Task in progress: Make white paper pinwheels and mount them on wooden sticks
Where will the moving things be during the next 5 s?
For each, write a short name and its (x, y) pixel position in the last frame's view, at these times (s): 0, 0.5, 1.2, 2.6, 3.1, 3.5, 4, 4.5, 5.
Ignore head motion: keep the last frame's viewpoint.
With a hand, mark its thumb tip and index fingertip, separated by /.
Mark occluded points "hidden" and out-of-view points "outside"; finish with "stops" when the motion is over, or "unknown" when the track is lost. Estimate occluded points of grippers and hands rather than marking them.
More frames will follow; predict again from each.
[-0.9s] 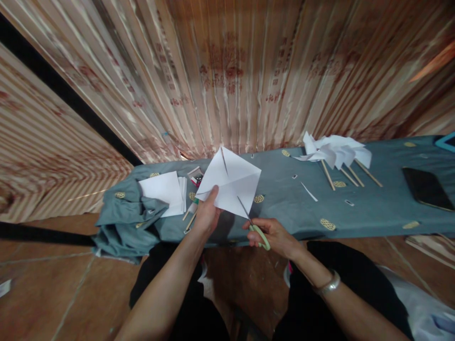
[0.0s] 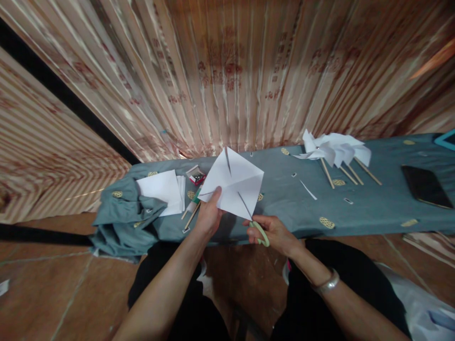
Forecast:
white paper square with diagonal cuts: (232, 184) (234, 185) (237, 186) (233, 184) (238, 194) (250, 207) (254, 185) (242, 185) (227, 174)
green-handled scissors: (252, 222) (254, 221) (256, 221) (252, 224) (289, 191) (281, 197) (284, 186) (269, 188) (257, 204)
left hand: (220, 188)/(219, 180) (222, 189)/(222, 181) (225, 190)/(219, 181) (220, 187)/(218, 179) (226, 190)/(224, 186) (241, 197)/(239, 196) (252, 198)/(251, 191) (243, 194)/(234, 182) (233, 184)/(226, 180)
right hand: (244, 232)/(244, 230) (245, 232)/(246, 230) (249, 227)/(252, 233) (246, 227)/(245, 237) (274, 201)/(277, 194) (267, 210)/(268, 199) (266, 190)/(273, 188) (253, 192)/(257, 190) (248, 207)/(247, 208)

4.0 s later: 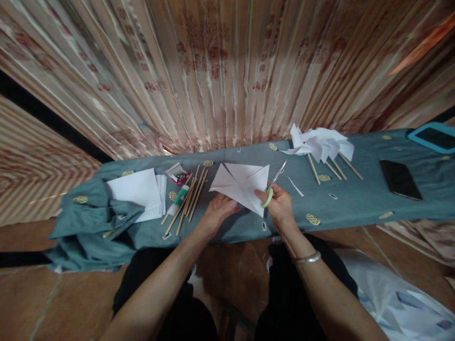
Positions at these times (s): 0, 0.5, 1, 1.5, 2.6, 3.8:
white paper square with diagonal cuts: (240, 186) (227, 185) (211, 174) (209, 170) (214, 173) (216, 174)
green-handled scissors: (272, 185) (256, 187) (244, 206) (231, 221) stops
left hand: (237, 201)/(237, 191) (229, 195)/(219, 182) (217, 184)/(210, 180) (214, 181)/(208, 178) (217, 184)/(211, 180) (219, 186)/(213, 181)
right hand: (253, 190)/(260, 187) (239, 192)/(244, 190) (233, 210)/(233, 210) (223, 230)/(226, 236) (222, 227)/(225, 233) (222, 228)/(227, 231)

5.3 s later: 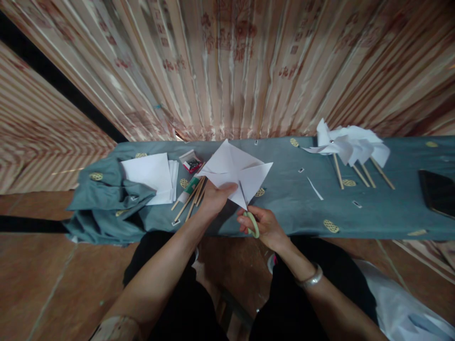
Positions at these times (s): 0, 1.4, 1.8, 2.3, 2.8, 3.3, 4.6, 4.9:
white paper square with diagonal cuts: (237, 171) (239, 175) (238, 175) (228, 168) (241, 183) (237, 186) stops
green-handled scissors: (247, 209) (249, 210) (248, 210) (253, 219) (284, 194) (278, 186) stops
green and white glue stick: (191, 187) (191, 187) (191, 187) (191, 187) (191, 187) (191, 187) (248, 186) (255, 181)
white glue stick cap: (183, 197) (183, 197) (183, 197) (183, 197) (183, 197) (183, 197) (225, 193) (224, 190)
left hand: (238, 185)/(231, 177) (239, 188)/(234, 180) (239, 188)/(234, 180) (229, 179)/(222, 171) (240, 194)/(235, 184) (216, 186)/(213, 178) (231, 195)/(231, 189) (228, 193)/(231, 187)
right hand: (235, 218)/(237, 219) (236, 216)/(244, 225) (235, 216)/(244, 225) (242, 232)/(245, 229) (278, 199)/(289, 187) (281, 193)/(284, 189) (250, 182)/(250, 189) (257, 174)/(256, 183)

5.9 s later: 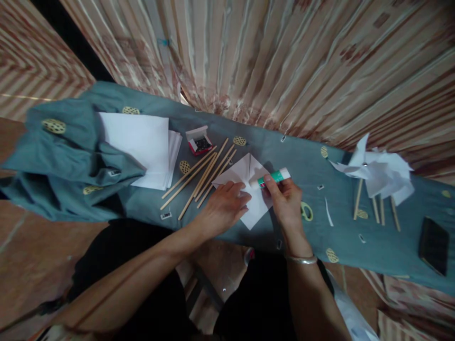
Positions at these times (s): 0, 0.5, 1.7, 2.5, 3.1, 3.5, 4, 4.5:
green and white glue stick: (271, 178) (267, 179) (262, 179) (260, 184) (266, 183) (266, 181) (264, 180) (260, 181)
right hand: (265, 176)/(266, 183) (259, 179)/(263, 183) (252, 181)/(257, 183) (252, 187)/(256, 187) (257, 187)/(260, 185) (257, 184)/(261, 183) (254, 183)/(259, 183) (251, 184)/(256, 185)

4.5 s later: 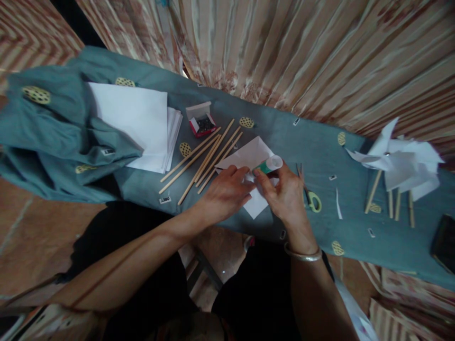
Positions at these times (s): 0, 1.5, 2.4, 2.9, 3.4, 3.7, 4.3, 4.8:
green and white glue stick: (267, 167) (301, 158) (268, 174) (266, 176) (265, 175) (264, 174) (246, 176) (215, 179)
white glue stick cap: (249, 176) (247, 179) (235, 173) (238, 175) (241, 174) (241, 175) (224, 184) (202, 198)
left hand: (248, 195)/(252, 188) (248, 194)/(255, 187) (240, 184)/(247, 164) (233, 185)/(249, 170) (236, 183)/(249, 170) (237, 183)/(249, 169) (191, 156)/(196, 152) (181, 158)/(188, 155)
right hand: (257, 170)/(262, 172) (295, 156)/(293, 159) (267, 174)/(267, 175) (264, 174)/(264, 175) (263, 172)/(265, 173) (261, 173)/(262, 173) (245, 172)/(245, 172) (206, 180)/(223, 158)

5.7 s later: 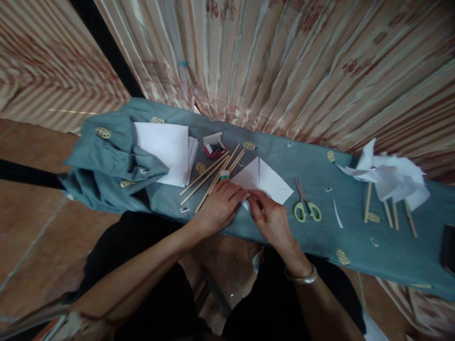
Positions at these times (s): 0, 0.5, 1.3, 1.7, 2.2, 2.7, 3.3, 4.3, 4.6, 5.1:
green and white glue stick: (225, 175) (210, 162) (218, 184) stops
left hand: (238, 204)/(248, 194) (212, 188)/(231, 178) (252, 215)/(255, 213) (255, 215)/(255, 212) (259, 216)/(258, 218) (258, 213)/(260, 212) (257, 210)/(259, 208) (256, 209)/(258, 209) (256, 212)/(256, 208) (255, 211)/(253, 210)
right hand: (252, 200)/(245, 193) (262, 200)/(257, 192) (276, 212)/(262, 205) (276, 214)/(262, 205) (267, 216)/(266, 213) (265, 207)/(264, 210) (269, 206)/(265, 209) (266, 209)/(256, 195) (261, 210)/(253, 194) (281, 192)/(281, 177)

